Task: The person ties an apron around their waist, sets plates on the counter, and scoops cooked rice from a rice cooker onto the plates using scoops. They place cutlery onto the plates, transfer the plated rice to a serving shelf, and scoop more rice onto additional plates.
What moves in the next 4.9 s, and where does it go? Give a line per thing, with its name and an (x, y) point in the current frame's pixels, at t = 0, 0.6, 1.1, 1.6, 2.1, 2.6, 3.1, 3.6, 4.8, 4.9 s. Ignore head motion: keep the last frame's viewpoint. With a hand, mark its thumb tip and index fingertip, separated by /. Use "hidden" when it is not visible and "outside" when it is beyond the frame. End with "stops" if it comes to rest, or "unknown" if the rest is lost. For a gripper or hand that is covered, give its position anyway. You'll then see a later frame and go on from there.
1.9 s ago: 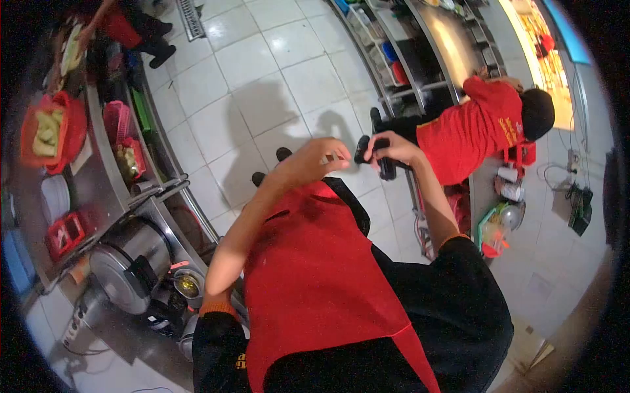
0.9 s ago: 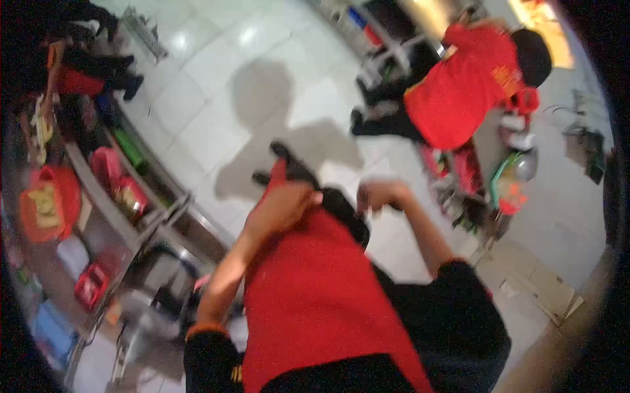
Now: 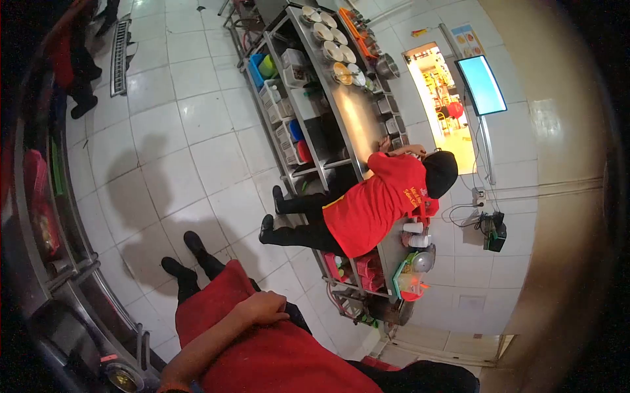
small black device: hidden hidden hidden (300, 338) (304, 350) (309, 359) (305, 358) (301, 357) (320, 349) (322, 332)
left hand: (287, 318)/(277, 312) (287, 326)/(280, 321) (292, 334)/(291, 331) (281, 336)/(277, 333) (284, 343)/(277, 335) (297, 341)/(298, 337) (296, 338)/(297, 336) (280, 324)/(283, 319) (288, 300)/(286, 297) (290, 303)/(289, 300)
right hand: (301, 348)/(297, 345) (306, 357)/(303, 355) (301, 361)/(301, 360) (289, 342)/(285, 334) (294, 353)/(293, 350) (300, 366)/(304, 361) (300, 373)/(301, 370) (293, 361)/(297, 360) (305, 337)/(302, 341) (308, 319)/(305, 324)

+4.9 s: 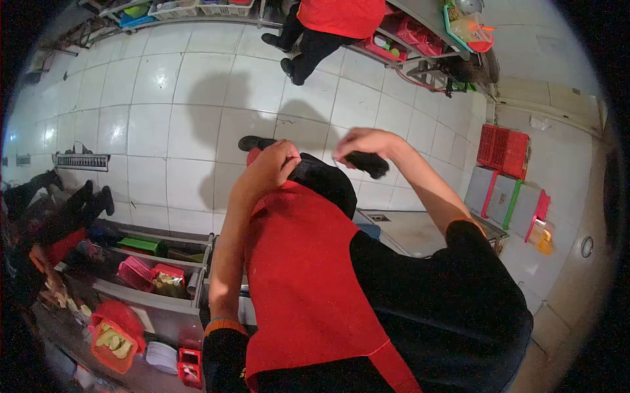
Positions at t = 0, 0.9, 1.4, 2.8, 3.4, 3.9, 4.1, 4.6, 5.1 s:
small black device: (367, 163) (335, 138) (342, 165) hidden hidden hidden hidden hidden hidden
left hand: (297, 160)/(294, 158) (323, 167)/(321, 163) (328, 175)/(329, 173) (298, 156)/(291, 154) (300, 155)/(293, 153) (297, 155)/(289, 153) (304, 156)/(297, 153) (205, 207)/(206, 208) (222, 253)/(227, 254)
right hand: (337, 158)/(342, 164) (323, 146)/(322, 139) (348, 174)/(340, 166) (319, 159)/(327, 157) (316, 158)/(303, 151) (375, 191)/(369, 186) (379, 203)/(376, 197) (221, 81)/(216, 70) (175, 243)/(170, 235)

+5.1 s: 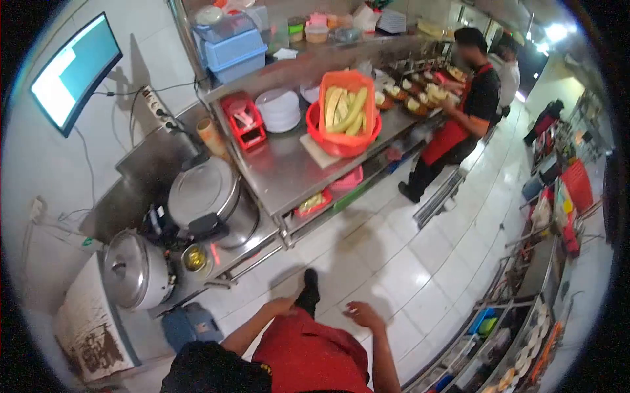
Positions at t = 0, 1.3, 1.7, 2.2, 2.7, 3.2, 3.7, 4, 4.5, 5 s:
red basin with orange basket of peeled cucumbers: (345, 113) (348, 116) (371, 110) (378, 112) (377, 107) stops
white plate: (278, 107) (278, 107) (278, 107) (278, 107) (281, 105) (321, 139) stops
white plate: hidden hidden hidden hidden hidden (280, 106) (280, 106) (285, 107) (281, 166) (261, 165)
white plate: hidden hidden hidden hidden hidden hidden hidden (276, 79) (276, 79) (274, 93)
left hand: (297, 316)/(291, 312) (323, 140)/(317, 136) (350, 130)/(344, 128) (329, 116)/(321, 110) (289, 111)/(288, 106) (333, 145)/(329, 135) (285, 112)/(284, 104) (289, 115)/(291, 107) (293, 177)/(293, 165) (279, 174)/(269, 166)
right hand: (344, 313)/(349, 307) (382, 126)/(382, 123) (396, 119)/(395, 119) (409, 123)/(408, 125) (392, 147)/(398, 153) (335, 131)/(337, 133) (339, 153)/(339, 157) (328, 151)/(329, 158) (302, 126)/(302, 123) (289, 111)/(282, 109)

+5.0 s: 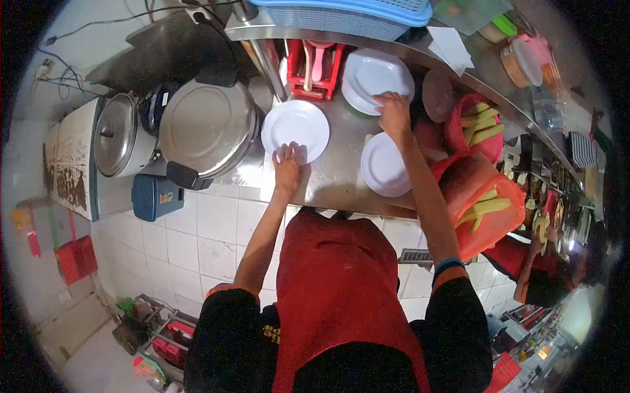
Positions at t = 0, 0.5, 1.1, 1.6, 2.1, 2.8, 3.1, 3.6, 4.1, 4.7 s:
white plate: (379, 79) (336, 174) (329, 186) stops
large hinged rice cooker lid: (206, 126) (206, 126) (206, 126) (206, 126) (174, 98) (202, 42) (193, 42) stops
left hand: (302, 167)/(299, 148) (303, 164)/(313, 164) (297, 195)/(291, 188) (180, 177)/(186, 180) (111, 132)/(122, 134) (150, 35)/(122, 22) (171, 107)/(161, 96) (218, 231)/(214, 220) (107, 175)/(112, 171) (96, 140)/(100, 140)
right hand: (381, 109)/(374, 97) (353, 204)/(345, 198) (370, 188)/(382, 168) (352, 184)/(350, 179) (345, 178)/(345, 175) (311, 171)/(311, 167) (290, 215)/(290, 212) (283, 214)/(281, 212) (180, 206)/(180, 203) (196, 218)/(201, 216)

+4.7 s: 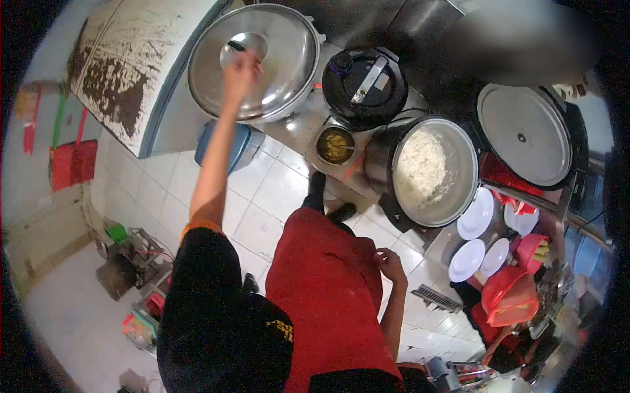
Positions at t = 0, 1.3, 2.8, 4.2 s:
cream rice paddle: hidden hidden (474, 254) (467, 205)
left hand: (255, 59)/(257, 62) (262, 231)/(261, 231) (432, 169)/(418, 166) (438, 179)/(434, 185)
right hand: (376, 254)/(377, 251) (530, 199)/(531, 195) (454, 273)/(449, 271) (455, 223)/(445, 224)

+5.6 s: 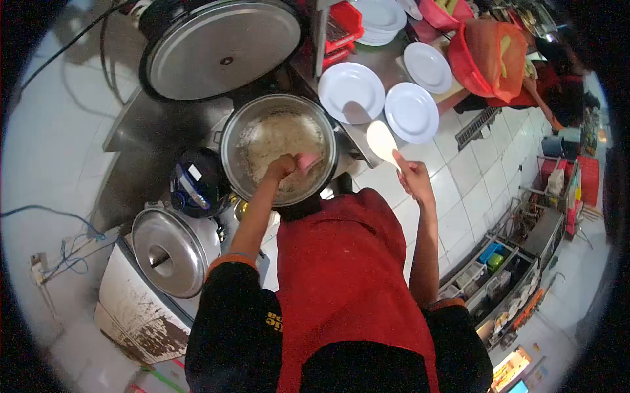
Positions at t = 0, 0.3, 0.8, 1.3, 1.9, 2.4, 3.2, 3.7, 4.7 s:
pink rice mold scoop: (306, 162) (293, 167) (269, 157) (275, 155) (265, 162) (259, 162) (259, 157) (325, 115) (285, 142)
cream rice paddle: (383, 143) (357, 166) (281, 148) (284, 137) (267, 146) (261, 152) (258, 128) (388, 126) (396, 153)
left hand: (296, 161)/(291, 160) (286, 168)/(278, 177) (271, 163)/(275, 175) (266, 162)/(280, 176) (261, 169)/(271, 180) (256, 168)/(264, 181) (254, 167)/(256, 180) (309, 118)/(315, 137) (280, 146)/(275, 150)
right hand: (395, 154)/(399, 179) (374, 178)/(377, 198) (299, 155)/(321, 175) (297, 140)/(313, 158) (280, 147)/(305, 162) (273, 155)/(300, 167) (271, 139)/(298, 144) (396, 137)/(400, 164) (410, 167)/(405, 177)

